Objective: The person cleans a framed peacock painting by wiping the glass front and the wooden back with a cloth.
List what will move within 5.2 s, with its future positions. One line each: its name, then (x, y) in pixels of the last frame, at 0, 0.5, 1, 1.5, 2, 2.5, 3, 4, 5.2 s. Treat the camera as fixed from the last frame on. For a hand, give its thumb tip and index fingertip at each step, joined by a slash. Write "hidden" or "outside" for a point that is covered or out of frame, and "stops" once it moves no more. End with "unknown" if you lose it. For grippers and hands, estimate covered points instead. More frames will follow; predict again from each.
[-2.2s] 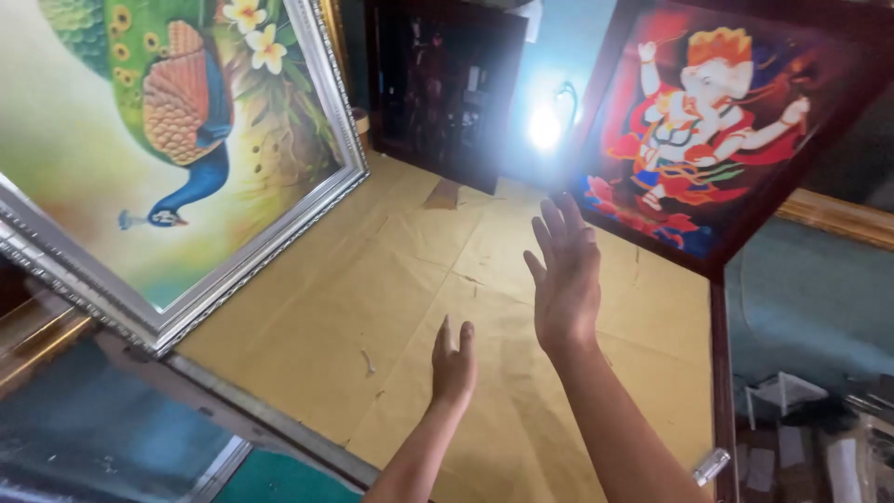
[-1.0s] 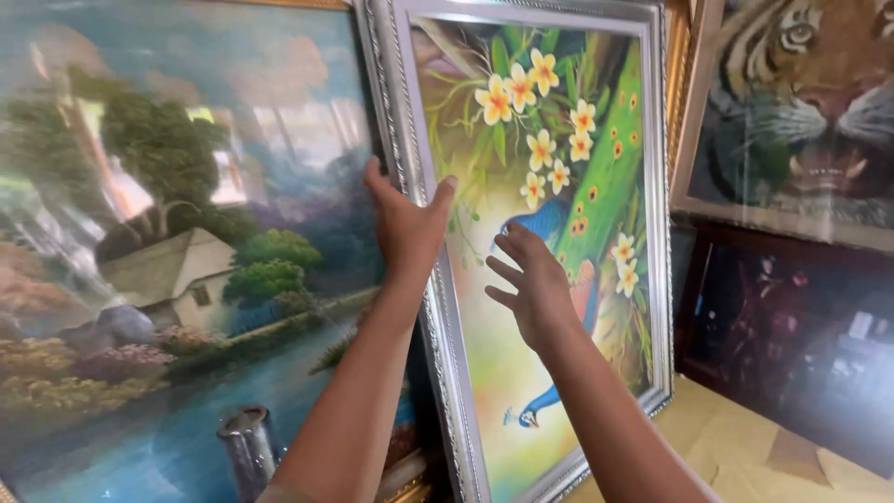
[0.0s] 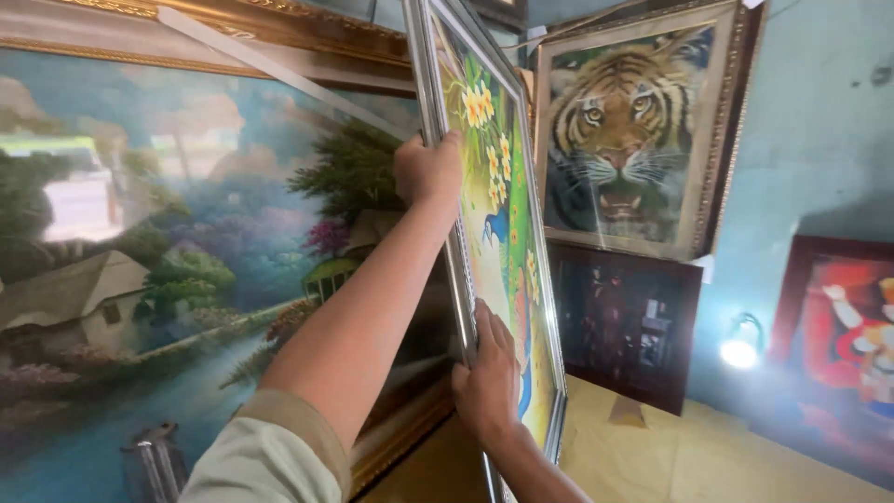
silver-framed peacock painting: (499, 251) (624, 266) (652, 317) (662, 421) outside outside outside outside outside
left hand: (455, 134)/(452, 150) (585, 148)/(578, 145) (634, 300)/(597, 298) (553, 416)/(522, 414) outside outside outside (524, 424)/(526, 433) (503, 370)/(505, 367)
right hand: (474, 372)/(483, 301) (755, 485)/(700, 366) outside/(883, 470) outside outside outside outside (565, 394)/(570, 395) (514, 356)/(526, 363)

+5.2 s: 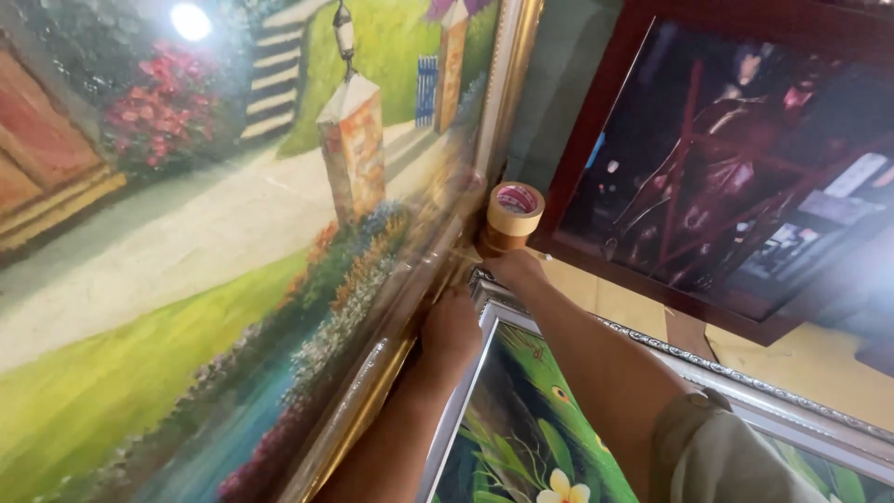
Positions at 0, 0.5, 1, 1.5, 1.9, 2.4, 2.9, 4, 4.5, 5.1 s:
pale grey cloth: hidden (566, 201) (838, 444) hidden hidden hidden hidden hidden hidden hidden
left hand: (465, 313)/(465, 298) (467, 308)/(472, 303) (819, 423)/(749, 296) unknown
right hand: (480, 266)/(498, 270) (615, 155)/(596, 179) outside/(829, 359) unknown

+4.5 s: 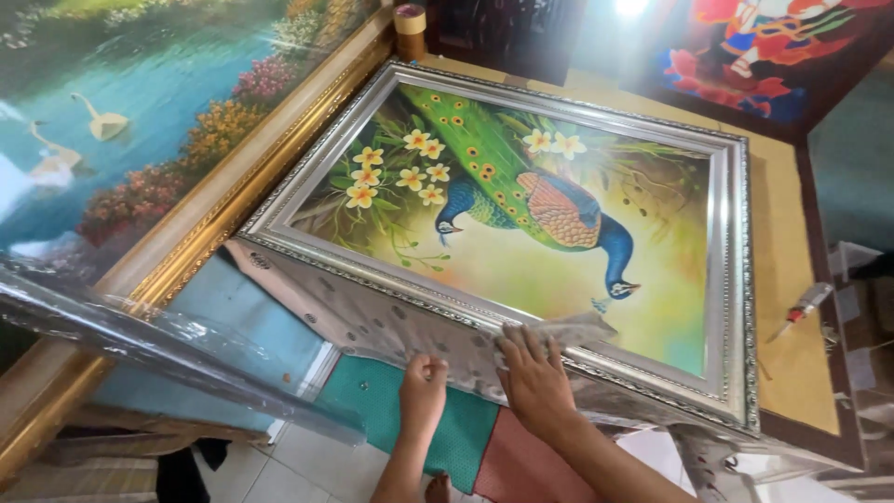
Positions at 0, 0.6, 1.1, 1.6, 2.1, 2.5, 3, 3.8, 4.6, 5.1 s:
pale grey cloth: (566, 333) (587, 342) (645, 369) (519, 311) (784, 428) (714, 381) (801, 356) (769, 199) (825, 276) (853, 189)
left hand: (441, 363)/(443, 364) (470, 356)/(473, 360) (498, 368)/(502, 367) (467, 368)/(474, 371) (629, 400)/(623, 408) (614, 375)/(651, 397) (779, 413)/(774, 432) (797, 325)/(775, 297) (855, 313)/(821, 305) (815, 301)/(793, 300)
right hand: (498, 370)/(498, 336) (515, 354)/(517, 331) (577, 376)/(574, 360) (456, 324)/(447, 306) (710, 428)/(716, 402) (655, 412)/(657, 369) (730, 369)/(742, 337) (753, 209)/(748, 198) (802, 309)/(778, 308) (818, 204)/(795, 190)

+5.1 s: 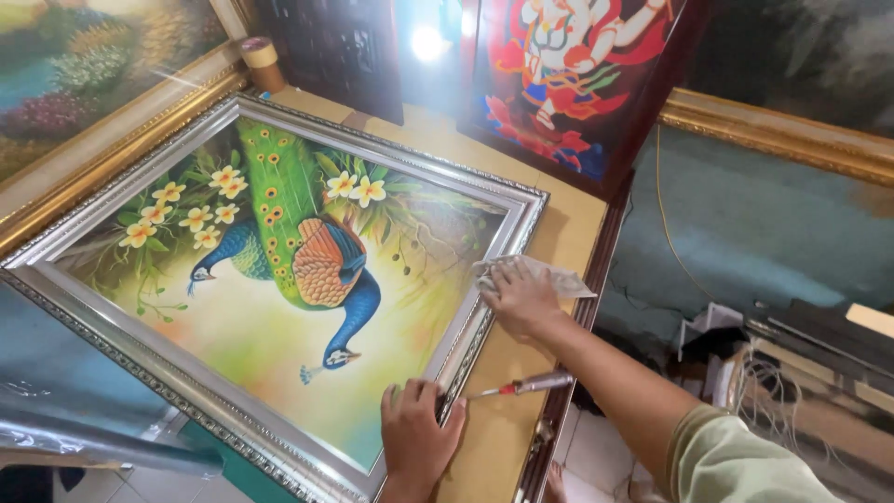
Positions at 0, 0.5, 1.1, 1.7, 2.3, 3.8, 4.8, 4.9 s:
pale grey cloth: (531, 275) (546, 221) (545, 217) (571, 200) (561, 213) (468, 398) (558, 224) (560, 218)
left hand: (462, 401)/(444, 395) (536, 275)/(505, 261) (551, 287)/(509, 258) (545, 295)/(514, 260) (548, 337)/(547, 332) outside (436, 475)/(401, 465) (471, 389)/(442, 380)
right hand: (476, 291)/(489, 268) (511, 253)/(511, 226) (529, 261)/(517, 232) (535, 183)/(545, 177) (538, 220)/(527, 215) (469, 430)/(458, 418) (555, 245)/(533, 229) (552, 247)/(529, 224)

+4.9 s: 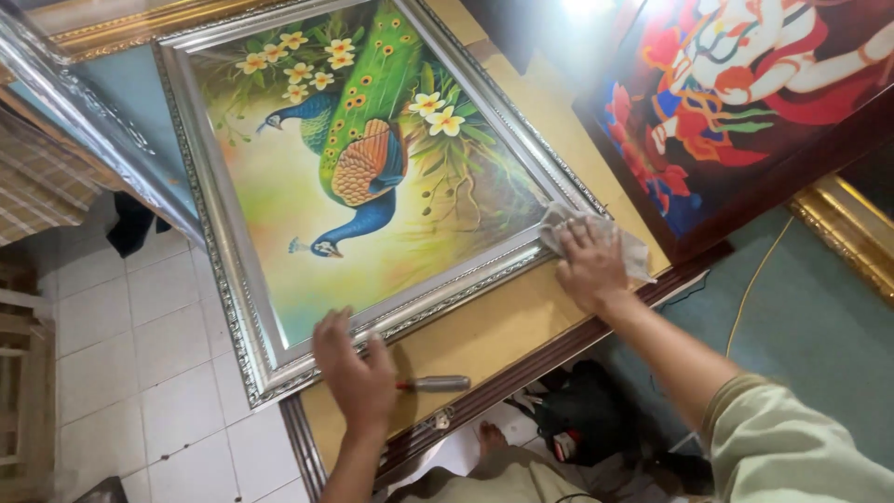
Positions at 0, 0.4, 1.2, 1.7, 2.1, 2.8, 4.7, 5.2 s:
pale grey cloth: (590, 238) (548, 245) (572, 231) (562, 230) (606, 212) (593, 222) (144, 154) (124, 68)
left hand: (373, 333)/(353, 309) (522, 259)/(495, 230) (531, 272)/(497, 235) (534, 266)/(492, 229) (531, 277)/(498, 236) (520, 268)/(487, 224) unknown
right hand: (561, 261)/(557, 226) (513, 283)/(499, 254) (541, 269)/(530, 236) (523, 267)/(529, 226) (564, 240)/(571, 208) (565, 241)/(564, 228) (117, 174)/(146, 152) (100, 84)/(128, 72)

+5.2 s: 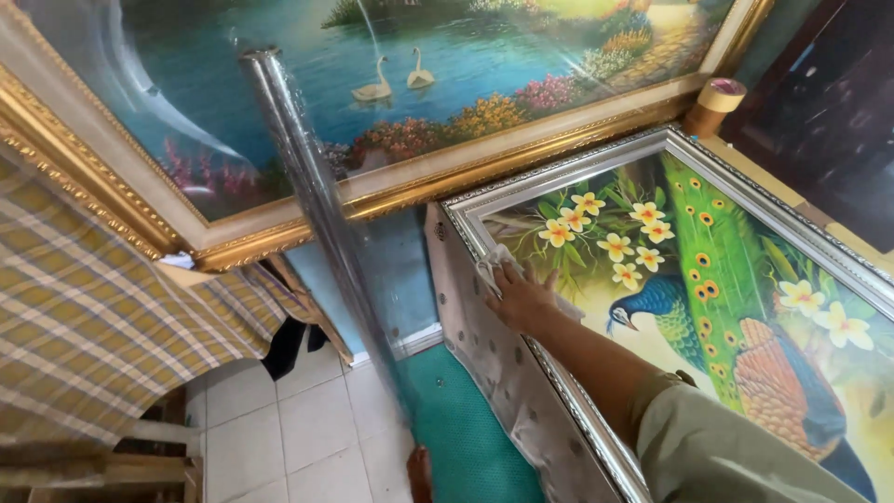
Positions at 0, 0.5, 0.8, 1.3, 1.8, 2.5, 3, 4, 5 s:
pale grey cloth: (503, 270) (465, 222) (479, 188) (549, 175) (636, 137) (655, 139) (784, 235) (608, 161) (595, 387)
right hand: (483, 293)/(494, 269) (442, 214)/(440, 212) (476, 215)/(462, 172) (520, 198)/(521, 164) (626, 141)/(637, 137) (657, 133)/(668, 127) (842, 227)/(835, 263) (577, 181)/(576, 154) (551, 389)/(550, 379)

